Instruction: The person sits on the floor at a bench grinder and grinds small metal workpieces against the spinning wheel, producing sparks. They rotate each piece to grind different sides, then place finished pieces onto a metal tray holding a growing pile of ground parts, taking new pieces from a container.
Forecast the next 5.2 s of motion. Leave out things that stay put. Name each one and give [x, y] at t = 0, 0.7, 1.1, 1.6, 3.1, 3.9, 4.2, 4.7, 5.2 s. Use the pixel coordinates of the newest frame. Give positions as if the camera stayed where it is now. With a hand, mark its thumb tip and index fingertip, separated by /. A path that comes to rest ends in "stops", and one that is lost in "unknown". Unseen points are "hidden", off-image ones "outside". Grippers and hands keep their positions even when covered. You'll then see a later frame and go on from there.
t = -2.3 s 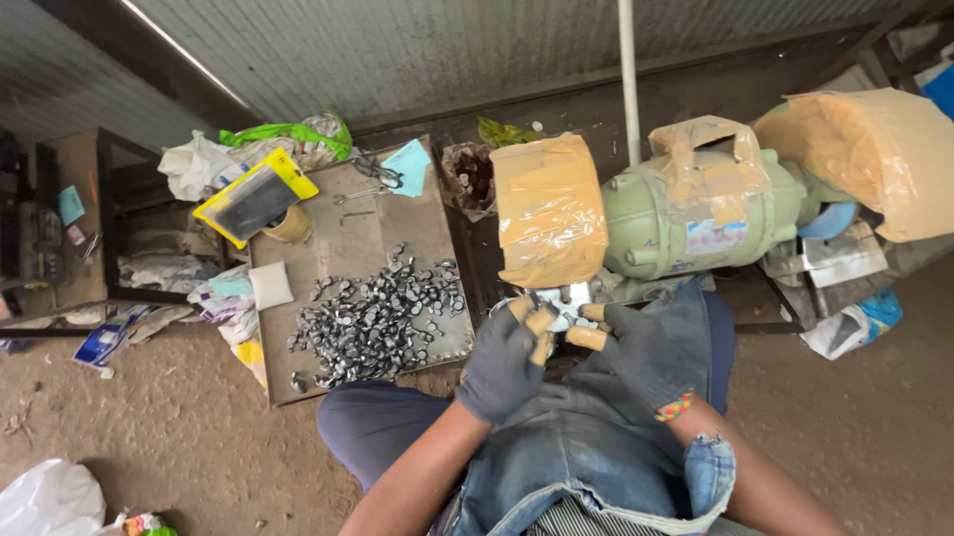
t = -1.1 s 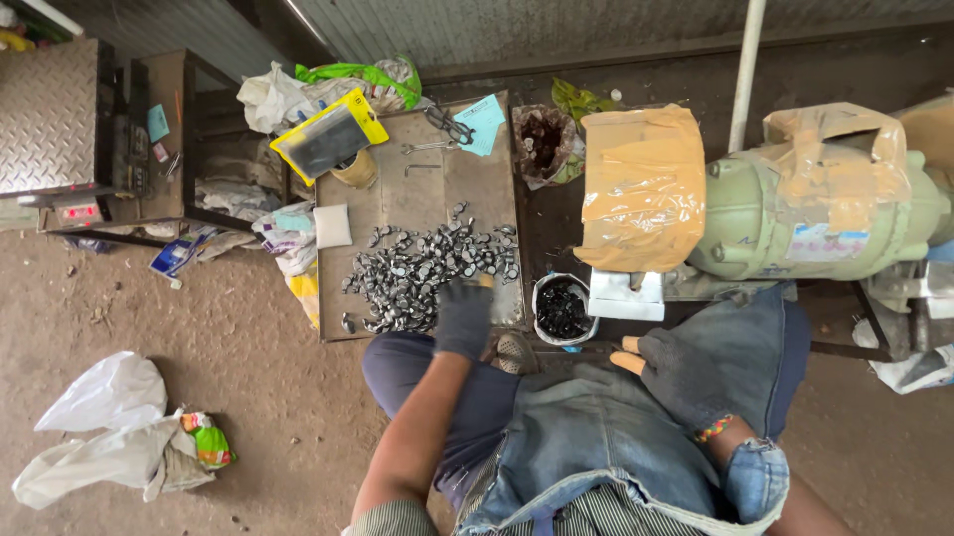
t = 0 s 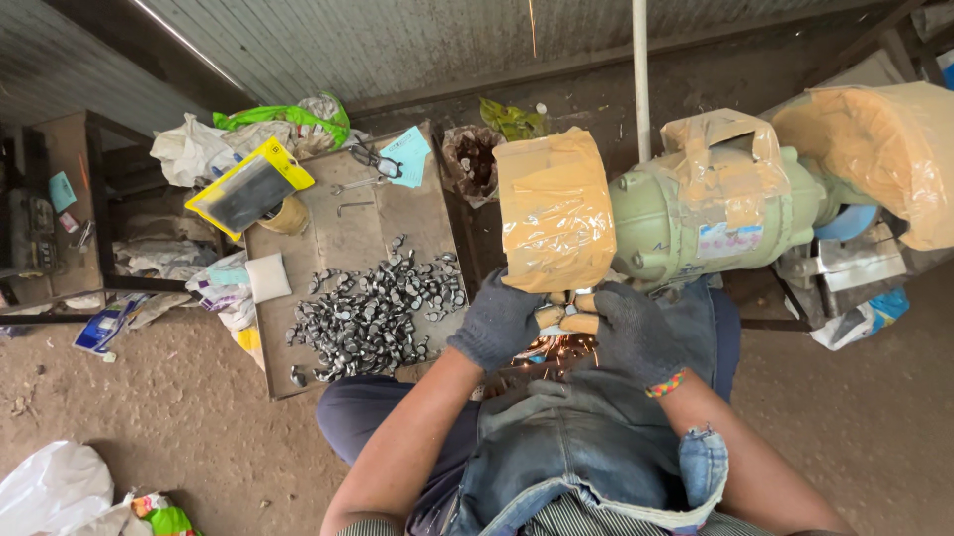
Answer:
small metal workpiece: hidden hidden [519, 345] [578, 303] hidden hidden hidden hidden hidden
small metal workpiece: hidden hidden hidden hidden [447, 331] [577, 307] [573, 307] hidden hidden
left hand: [554, 317]/[552, 297] [458, 341]/[458, 311] [505, 335]/[509, 320] [563, 306]/[557, 288] [466, 335]/[452, 311] [566, 311]/[560, 282] [553, 315]/[555, 297] [545, 380]/[549, 361] [458, 325]/[460, 300]
right hand: [575, 329]/[575, 301] [564, 378]/[574, 360] [556, 387]/[564, 348] [576, 320]/[583, 298] [549, 394]/[553, 361] [581, 323]/[586, 302] [581, 318]/[579, 296] [583, 374]/[577, 353] [562, 386]/[566, 359]

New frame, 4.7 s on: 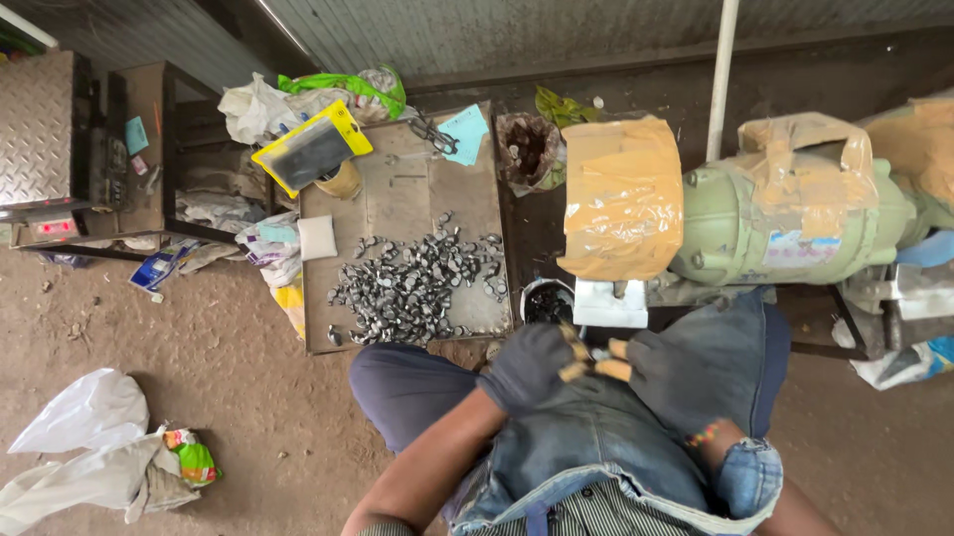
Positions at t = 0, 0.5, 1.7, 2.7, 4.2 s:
left hand: [578, 369]/[585, 351] [497, 303]/[502, 279] [593, 335]/[593, 320] [594, 362]/[602, 329] [599, 306]/[604, 288]
right hand: [618, 369]/[615, 347] [596, 377]/[604, 351] [615, 339]/[622, 316] [629, 334]/[629, 320] [626, 322]/[633, 301]

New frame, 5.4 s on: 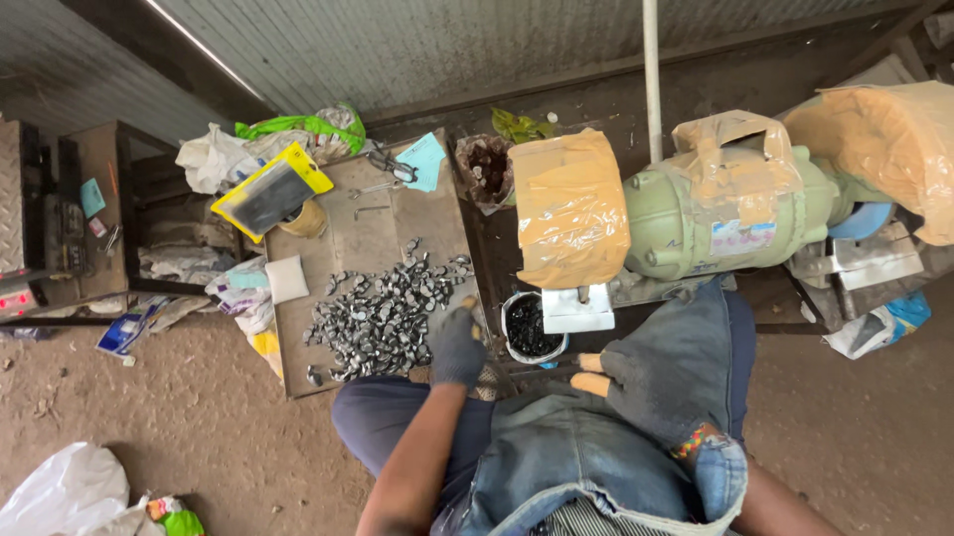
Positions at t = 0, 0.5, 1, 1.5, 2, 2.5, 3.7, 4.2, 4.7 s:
left hand: [477, 331]/[473, 299] [568, 320]/[555, 289] [569, 316]/[569, 295] [560, 336]/[561, 320] [465, 287]/[470, 264] [545, 386]/[536, 337] [566, 312]/[564, 297] [459, 333]/[464, 312] [560, 381]/[573, 351]
right hand: [575, 385]/[580, 357] [592, 332]/[600, 311] [601, 312]/[596, 295] [583, 336]/[581, 314] [577, 376]/[583, 360] [556, 411]/[541, 363] [586, 315]/[585, 298] [574, 378]/[583, 361] [577, 366]/[566, 351]

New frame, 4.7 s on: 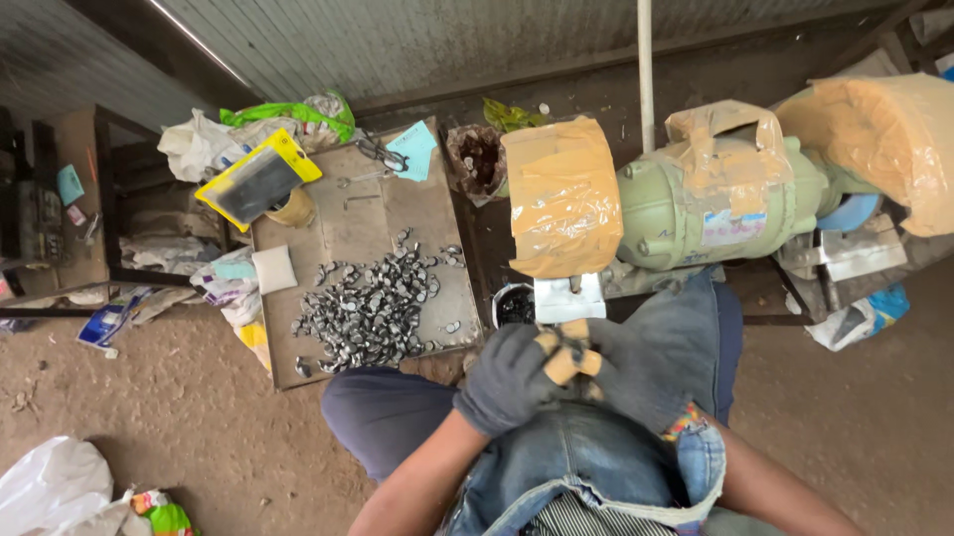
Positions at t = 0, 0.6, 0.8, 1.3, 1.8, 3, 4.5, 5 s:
small metal workpiece: [572, 345] [576, 296] [570, 295] hidden hidden hidden hidden hidden
left hand: [552, 370]/[565, 339] [553, 303]/[555, 283] [545, 301]/[555, 283] [468, 341]/[475, 318] [573, 370]/[581, 337] [481, 319]/[478, 296] [560, 349]/[552, 317] [456, 262]/[463, 228]
right hand: [569, 355]/[558, 339] [572, 312]/[576, 288] [569, 309]/[574, 292] [562, 371]/[569, 351] [583, 334]/[570, 324] [569, 365]/[577, 347] [580, 339]/[577, 321] [573, 360]/[580, 343]

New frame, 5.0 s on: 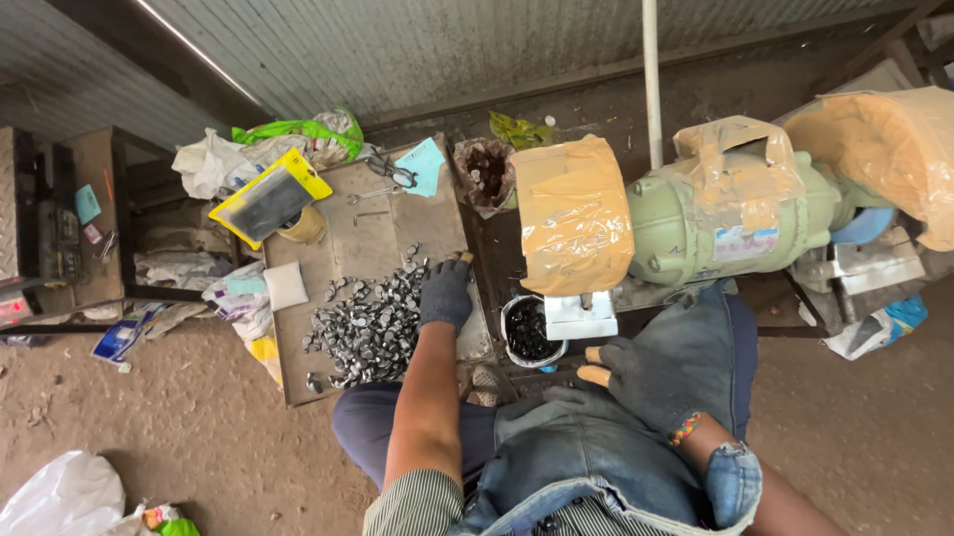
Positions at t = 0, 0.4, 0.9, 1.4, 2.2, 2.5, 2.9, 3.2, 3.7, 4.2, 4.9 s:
small metal workpiece: hidden hidden hidden hidden [518, 348] [586, 321] [587, 312] [578, 307] hidden hidden hidden
left hand: [465, 277]/[472, 243] [512, 352]/[506, 334] [571, 316]/[565, 293] [566, 323]/[562, 305] [517, 348]/[518, 328] [575, 335]/[565, 310] [567, 318]/[571, 301] [564, 320]/[565, 303] [393, 318]/[349, 327] [384, 300]/[367, 313] [445, 280]/[436, 281]
right hand: [584, 375]/[591, 358] [561, 396]/[565, 356] [591, 328]/[599, 308] [582, 322]/[573, 301] [570, 388]/[571, 353] [590, 346]/[593, 326] [584, 330]/[589, 306] [582, 323]/[587, 303] [578, 385]/[585, 366] [576, 393]/[584, 372] [578, 395]/[586, 376]

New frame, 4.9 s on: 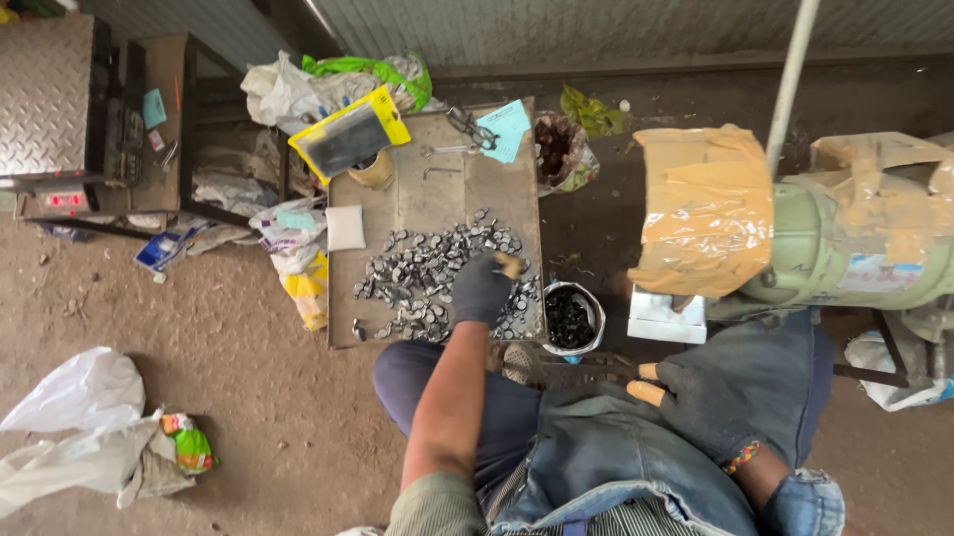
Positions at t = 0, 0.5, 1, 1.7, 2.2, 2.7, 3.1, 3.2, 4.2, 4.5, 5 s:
handful of small metal workpieces: hidden [567, 360] [611, 405] hidden hidden [595, 385] [634, 379] [629, 379] [599, 376] [591, 375] hidden
small metal workpiece: hidden hidden hidden hidden hidden hidden [659, 341] [679, 325] hidden hidden hidden
left hand: [518, 249]/[506, 249] [536, 313]/[584, 317] [597, 367]/[638, 368] [657, 310]/[650, 289] [642, 332]/[638, 316] [615, 387]/[600, 348] [621, 355]/[624, 332] [638, 341]/[622, 309] [629, 337]/[624, 319] [546, 331]/[588, 330] [679, 410]/[660, 328]
right hand: [636, 391]/[645, 375] [602, 400]/[604, 354] [631, 440]/[626, 406] [669, 322]/[684, 302] [666, 342]/[667, 320] [623, 401]/[620, 362] [675, 356]/[647, 347] [683, 343]/[672, 327] [660, 374]/[659, 356] [628, 378]/[626, 351] [649, 365]/[623, 358]

